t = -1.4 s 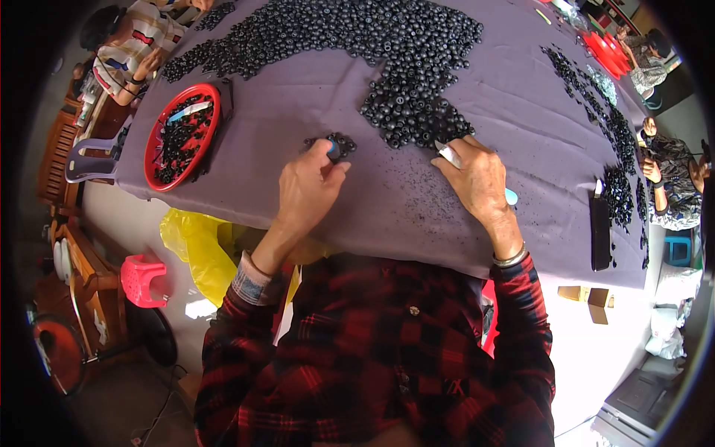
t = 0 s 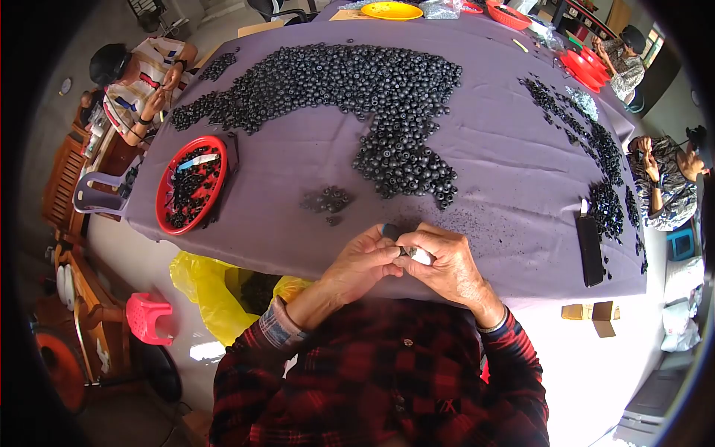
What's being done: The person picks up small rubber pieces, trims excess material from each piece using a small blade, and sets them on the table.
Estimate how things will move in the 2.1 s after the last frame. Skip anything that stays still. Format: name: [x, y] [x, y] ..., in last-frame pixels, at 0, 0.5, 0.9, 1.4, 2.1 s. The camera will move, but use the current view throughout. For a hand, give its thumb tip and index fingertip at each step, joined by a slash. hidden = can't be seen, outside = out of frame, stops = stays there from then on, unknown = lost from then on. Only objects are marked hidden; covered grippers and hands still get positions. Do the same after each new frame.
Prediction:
small white-wrapped trimming blade: [421, 256] [417, 263] [429, 244] [439, 238] [417, 251]
left hand: [394, 250]/[398, 236] [395, 256]/[400, 242] [395, 243]/[401, 222] [403, 249]/[411, 230] [390, 236]/[395, 220]
right hand: [402, 262]/[402, 245] [400, 268]/[402, 254] [404, 249]/[408, 240] [412, 245]/[412, 247] [405, 260]/[405, 248]

